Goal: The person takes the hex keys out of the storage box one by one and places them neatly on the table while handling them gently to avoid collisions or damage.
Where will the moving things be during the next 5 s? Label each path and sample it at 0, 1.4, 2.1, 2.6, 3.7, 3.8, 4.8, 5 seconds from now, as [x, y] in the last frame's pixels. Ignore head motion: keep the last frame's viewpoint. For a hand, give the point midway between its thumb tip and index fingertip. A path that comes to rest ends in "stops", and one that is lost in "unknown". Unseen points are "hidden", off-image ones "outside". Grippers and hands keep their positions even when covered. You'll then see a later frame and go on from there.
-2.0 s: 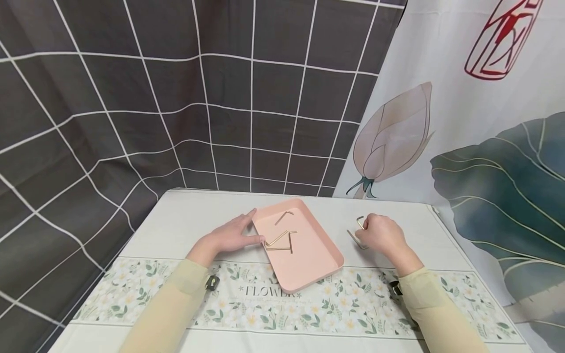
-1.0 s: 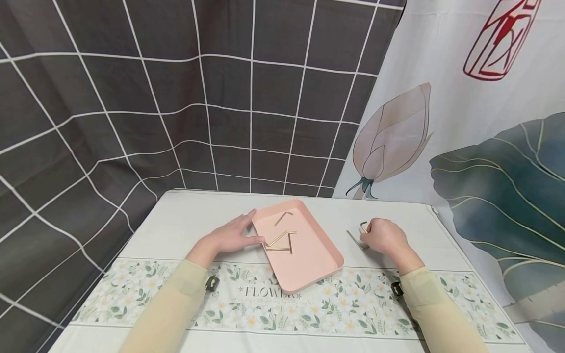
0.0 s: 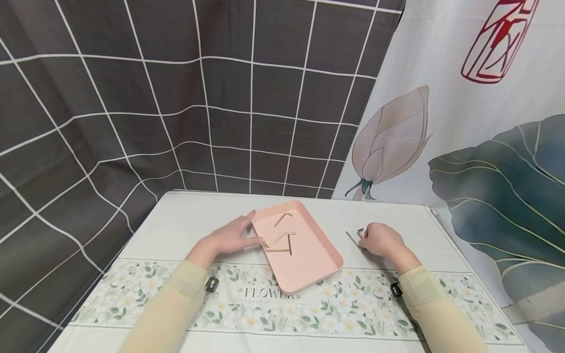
right hand: [372, 245] [372, 246] [370, 241] [367, 238] [351, 238] [349, 238] [333, 238] [331, 240]

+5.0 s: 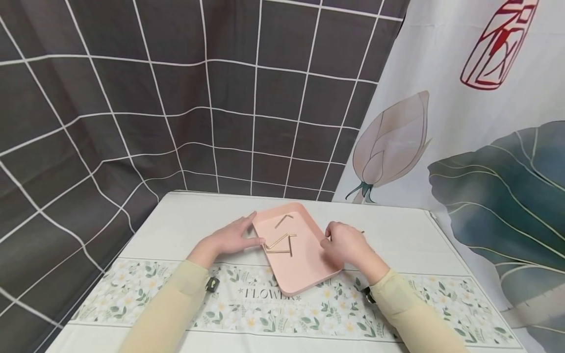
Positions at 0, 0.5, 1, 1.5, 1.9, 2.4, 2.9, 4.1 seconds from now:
right hand: [331, 241] [327, 243] [324, 244] [323, 244] [322, 245] [320, 246] [315, 247] [311, 250]

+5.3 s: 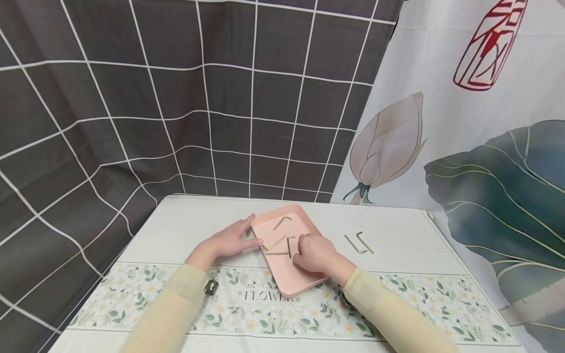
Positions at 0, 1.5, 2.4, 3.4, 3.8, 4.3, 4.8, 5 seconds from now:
gold L-shaped hex key: [289, 246] [288, 242] [288, 244] [290, 242] [293, 241] [296, 241] [301, 237] [303, 236]
right hand: [303, 257] [295, 250] [298, 255] [300, 250] [302, 249] [304, 248] [309, 244] [311, 244]

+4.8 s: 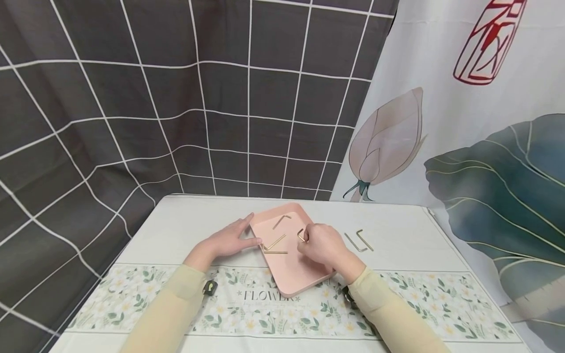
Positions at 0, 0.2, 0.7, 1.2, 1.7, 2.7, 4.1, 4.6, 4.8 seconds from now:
gold L-shaped hex key: [300, 236] [302, 235] [305, 234] [310, 231] [315, 233] [327, 228] [350, 229] [360, 228] [365, 228]
right hand: [308, 243] [311, 243] [314, 241] [319, 239] [324, 242] [336, 238] [360, 239] [370, 239] [374, 239]

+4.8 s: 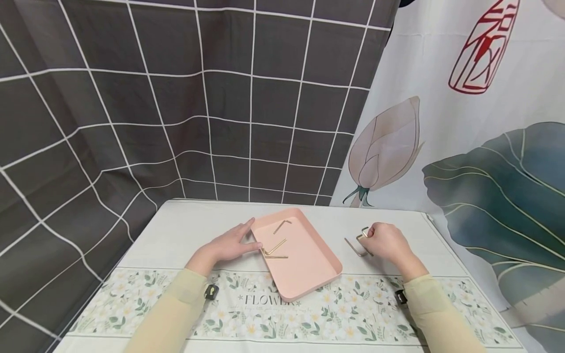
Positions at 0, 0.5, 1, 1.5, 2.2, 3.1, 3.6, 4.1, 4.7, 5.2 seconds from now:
gold L-shaped hex key: [365, 232] [372, 234] stops
right hand: [373, 242] [382, 244] [385, 246] [383, 247] [385, 250] [380, 248] [380, 245] [367, 237] [359, 239] [362, 241]

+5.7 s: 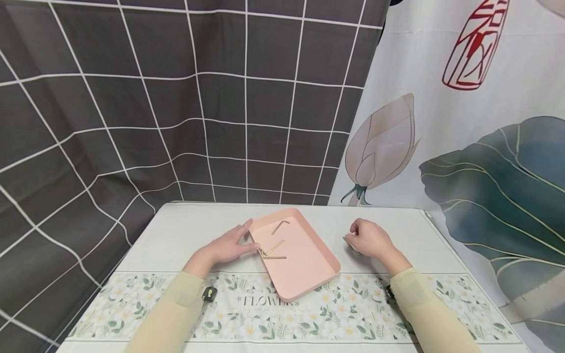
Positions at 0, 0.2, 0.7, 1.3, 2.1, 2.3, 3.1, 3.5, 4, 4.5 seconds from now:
right hand: [356, 236] [354, 235] [349, 234] [343, 232] [334, 232] [332, 233] [328, 236] [328, 238] [328, 241] [324, 240]

